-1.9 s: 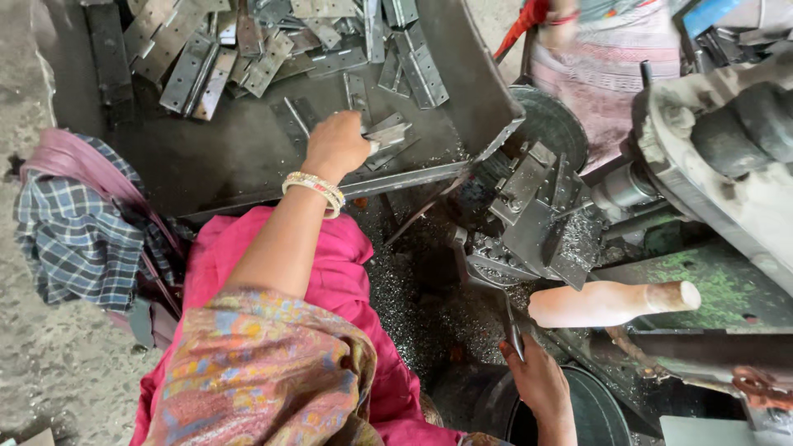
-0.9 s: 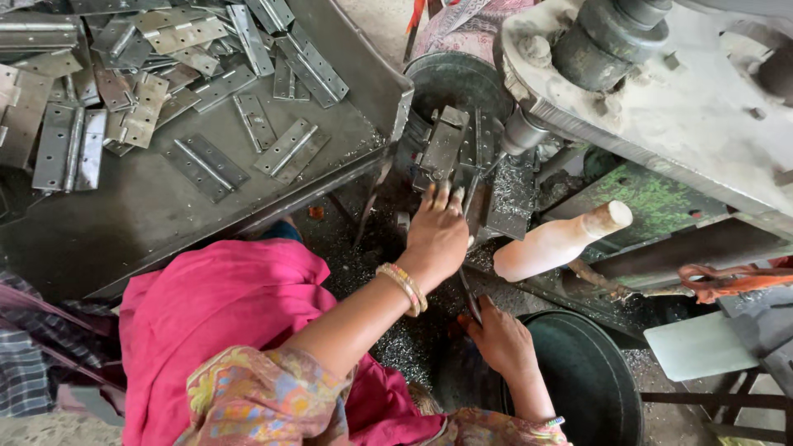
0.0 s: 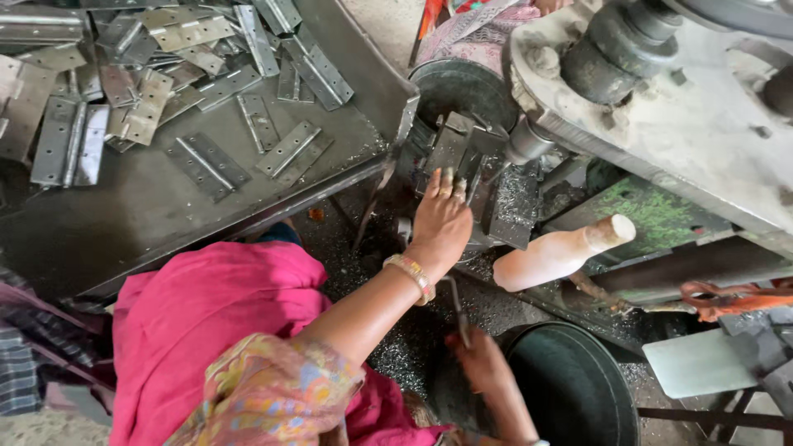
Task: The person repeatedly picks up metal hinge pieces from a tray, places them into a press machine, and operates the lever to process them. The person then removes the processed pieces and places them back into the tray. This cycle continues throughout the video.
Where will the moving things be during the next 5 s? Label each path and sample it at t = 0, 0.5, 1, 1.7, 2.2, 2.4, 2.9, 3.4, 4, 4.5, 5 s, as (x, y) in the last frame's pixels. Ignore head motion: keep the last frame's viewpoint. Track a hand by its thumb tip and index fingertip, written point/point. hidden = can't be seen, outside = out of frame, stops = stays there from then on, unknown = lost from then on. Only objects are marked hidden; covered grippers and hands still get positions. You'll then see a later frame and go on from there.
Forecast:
steel butt hinge: (472, 170) (479, 161) (477, 151) (474, 169) (475, 183) (470, 189) (477, 174) (481, 164) (478, 159) (482, 167) (486, 138)
bent metal machine lever: (460, 315) (466, 309) (465, 305) (481, 317) (460, 318) (457, 319) (462, 318) (464, 312) (467, 308) (460, 314) (475, 309)
left hand: (456, 216)/(457, 191) (469, 194)/(470, 176) (478, 196)/(471, 170) (495, 218)/(489, 211) (465, 215)/(462, 195) (457, 225)/(454, 211) (465, 214)/(459, 205) (458, 208)/(465, 185) (459, 204)/(459, 186) (456, 202)/(473, 169) (318, 151)/(301, 133)
right hand: (455, 339)/(465, 340) (466, 340)/(475, 337) (471, 328)/(487, 323) (498, 303)/(503, 295) (458, 336)/(475, 328) (448, 338)/(458, 330) (456, 335)/(464, 325) (460, 336)/(467, 326) (465, 338)/(475, 324) (456, 335)/(470, 323) (493, 304)/(499, 295)

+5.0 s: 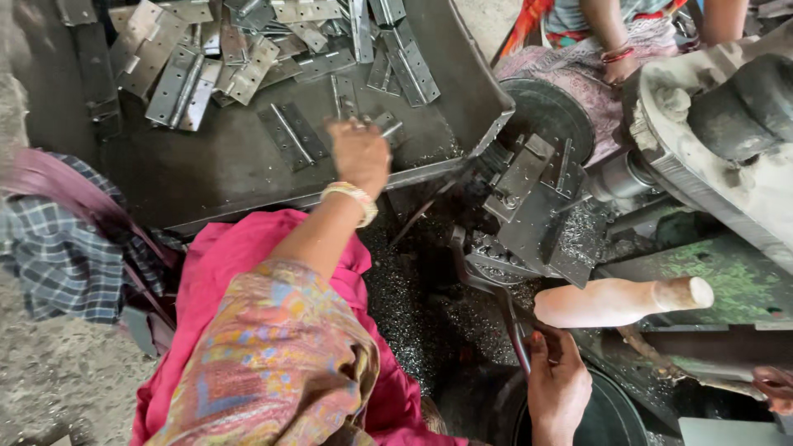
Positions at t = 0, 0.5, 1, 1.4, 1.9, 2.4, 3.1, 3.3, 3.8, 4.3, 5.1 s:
steel butt hinge: (385, 133) (385, 133) (382, 127) (384, 124) (537, 217) (556, 211) (559, 202) (556, 198) (564, 188) (564, 184) (548, 207)
bent metal machine lever: (515, 334) (520, 334) (516, 330) (516, 326) (514, 322) (507, 327) (485, 340) (496, 329) (501, 329) (500, 331) (522, 345)
left hand: (396, 143)/(384, 122) (388, 153)/(360, 110) (383, 146)/(359, 101) (373, 126)/(374, 118) (518, 238)/(518, 224) (523, 246)/(522, 229) (523, 237)/(520, 224) (517, 232)/(528, 216) (534, 219)/(532, 207) (545, 223)/(539, 197) (560, 254)/(557, 244)
right hand: (537, 335)/(544, 328) (541, 342)/(549, 333) (534, 337)/(541, 333) (535, 337)/(541, 335) (524, 342)/(538, 332) (500, 351)/(515, 342) (478, 358)/(484, 359) (490, 357)/(492, 356) (497, 359)/(507, 353) (501, 351)/(515, 351) (543, 336)/(554, 322)

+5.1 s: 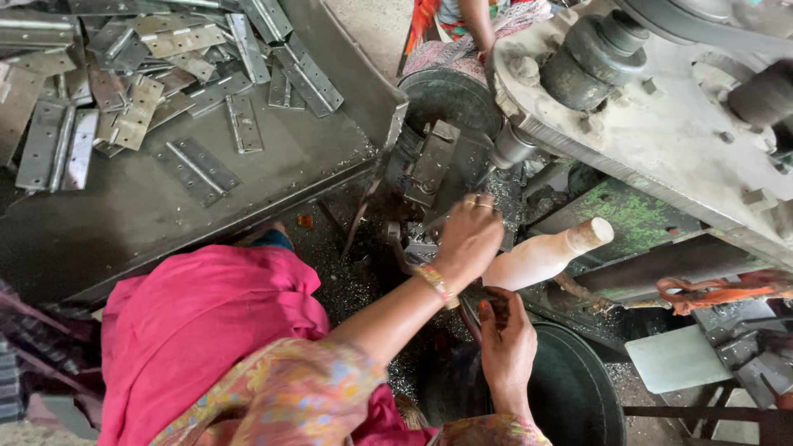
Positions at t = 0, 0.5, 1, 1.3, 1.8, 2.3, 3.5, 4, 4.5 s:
steel butt hinge: (460, 186) (460, 191) (455, 195) (461, 177) (468, 167) (475, 158) stops
steel butt hinge: (244, 124) (244, 124) (244, 124) (244, 124) (244, 124) (244, 124) (280, 141) (436, 198) (456, 195)
bent metal machine lever: (470, 318) (459, 304) (450, 309) (446, 320) (447, 324) (445, 326) (467, 296) (467, 296) (457, 294)
left hand: (485, 226)/(481, 217) (451, 217)/(447, 200) (440, 227)/(439, 212) (446, 218)/(443, 213) (456, 212)/(454, 199) (463, 194)/(458, 184) (264, 147)/(263, 144) (418, 196)/(427, 181) (453, 239)/(438, 221)
right hand: (485, 304)/(492, 289) (467, 313)/(484, 292) (448, 331)/(460, 327) (439, 339)/(453, 336) (438, 341)/(462, 327) (439, 344)/(452, 341) (511, 286)/(513, 274) (487, 281)/(492, 276) (464, 313)/(474, 300)

